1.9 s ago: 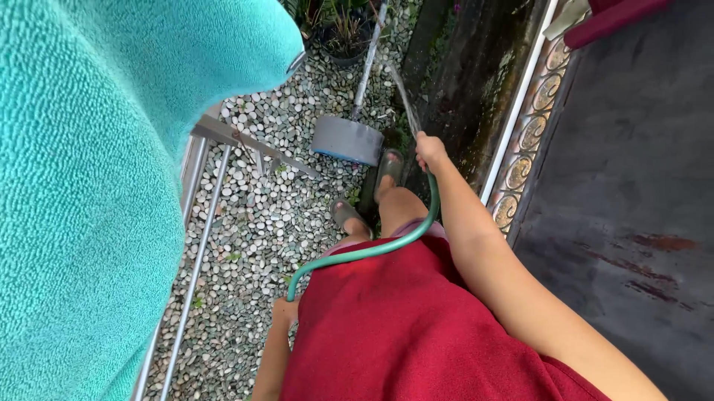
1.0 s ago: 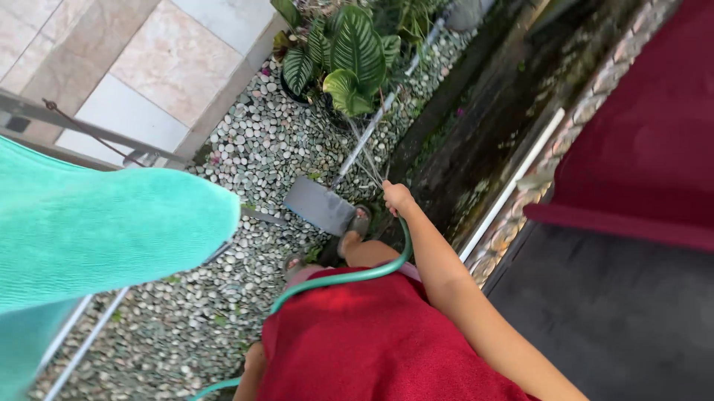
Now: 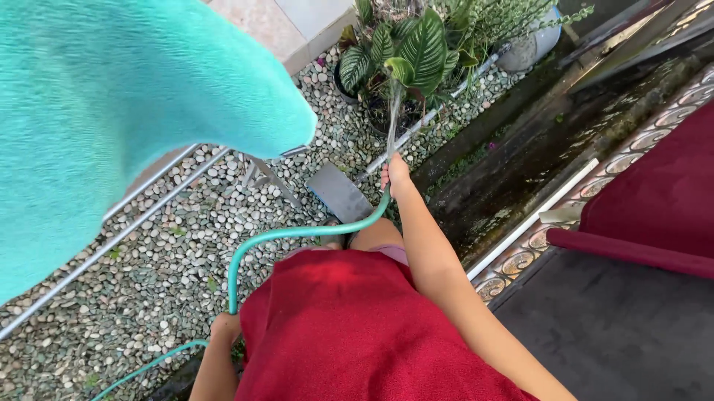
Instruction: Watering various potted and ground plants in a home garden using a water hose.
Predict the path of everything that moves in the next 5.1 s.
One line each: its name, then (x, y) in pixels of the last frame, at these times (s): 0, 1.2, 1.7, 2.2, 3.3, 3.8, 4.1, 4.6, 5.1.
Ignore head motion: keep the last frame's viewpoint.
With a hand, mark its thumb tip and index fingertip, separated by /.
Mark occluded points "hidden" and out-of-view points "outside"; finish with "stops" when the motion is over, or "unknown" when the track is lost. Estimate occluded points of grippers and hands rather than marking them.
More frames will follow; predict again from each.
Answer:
green garden hose: (307, 232) (318, 215) (327, 229) (332, 224) (350, 238) (385, 205) (413, 186) (425, 189) (386, 194)
left hand: (248, 308)/(234, 321) (265, 309)/(250, 320) (266, 310)/(254, 319) (262, 306)/(245, 315) (256, 300)/(236, 307) (283, 290)/(273, 293) unknown
right hand: (394, 150)/(388, 166) (417, 125)/(412, 140) (413, 148)/(410, 162) (443, 160)/(436, 174) (460, 185)/(450, 198) (491, 125)/(482, 138) (484, 101)/(481, 114) (481, 83)/(484, 96) (474, 72)/(470, 88)

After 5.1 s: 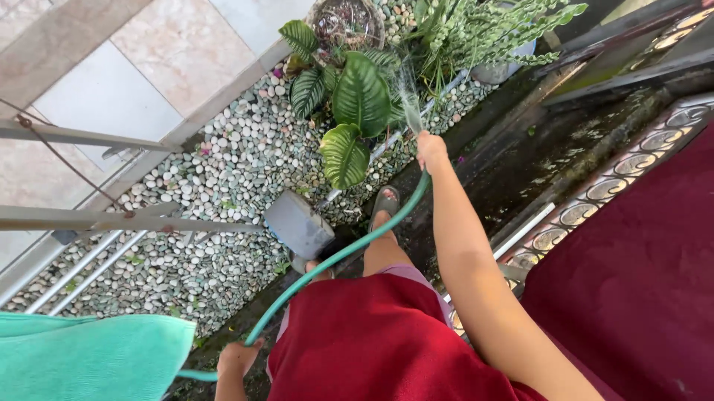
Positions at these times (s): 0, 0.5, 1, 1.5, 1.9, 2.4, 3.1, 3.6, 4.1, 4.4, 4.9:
green garden hose: (329, 263) (362, 251) (349, 249) (360, 260) (365, 253) (363, 255) (357, 264) (370, 256) (314, 289) (354, 259) (320, 287)
left hand: (263, 341)/(250, 348) (293, 317)/(279, 327) (295, 313)/(281, 322) (301, 328)/(290, 338) (313, 334)/(304, 342) (314, 331)/(304, 342) (317, 337)/(309, 349) (311, 330)/(301, 340) (290, 333)/(276, 344) (285, 323)/(271, 334) (294, 327)/(275, 337)
right hand: (424, 130)/(419, 147) (406, 112)/(413, 132) (388, 97)/(399, 108) (374, 112)/(386, 119) (376, 115)/(382, 119) (370, 109)/(375, 111) (365, 115)/(374, 115) (404, 129)/(412, 134) (429, 167)/(430, 180) (443, 153)/(444, 168) (433, 149)/(436, 165)

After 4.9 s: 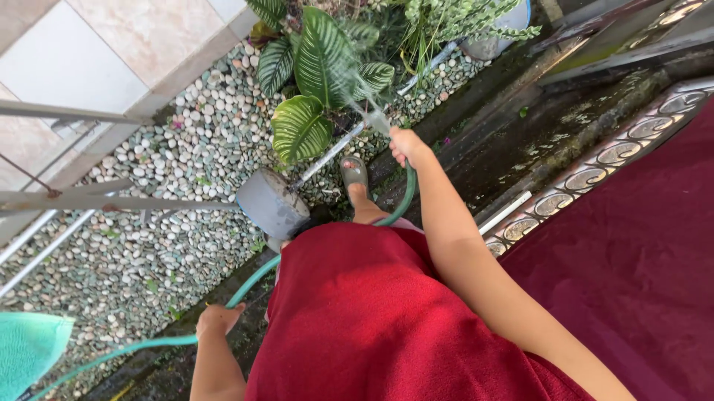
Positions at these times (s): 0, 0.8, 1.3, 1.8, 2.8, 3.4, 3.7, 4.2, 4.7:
green garden hose: (268, 267) (334, 229) (321, 226) (319, 228) (366, 189) (369, 182) (363, 203) (366, 206) (364, 188)
left hand: (244, 305)/(226, 314) (232, 308)/(209, 317) (235, 304)/(213, 317) (267, 242)/(252, 223) (376, 193)/(371, 204) (379, 184)/(375, 197) (376, 206)/(362, 219) (376, 213)/(359, 224) (374, 191)/(364, 198)
right hand: (391, 128)/(394, 145) (408, 147)/(404, 161) (415, 139)/(409, 151) (402, 140)/(400, 149) (373, 149)/(368, 159) (377, 139)/(370, 153) (371, 172)/(370, 182) (370, 179)/(369, 185) (392, 146)/(376, 156)

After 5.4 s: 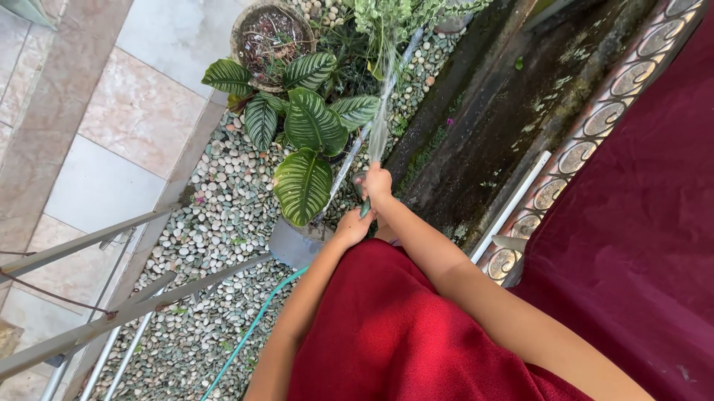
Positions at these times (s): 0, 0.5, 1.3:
left hand: (374, 210)/(373, 218) (371, 204)/(369, 210) (372, 196)/(368, 202)
right hand: (374, 162)/(364, 178) (370, 152)/(363, 166) (368, 141)/(362, 156)

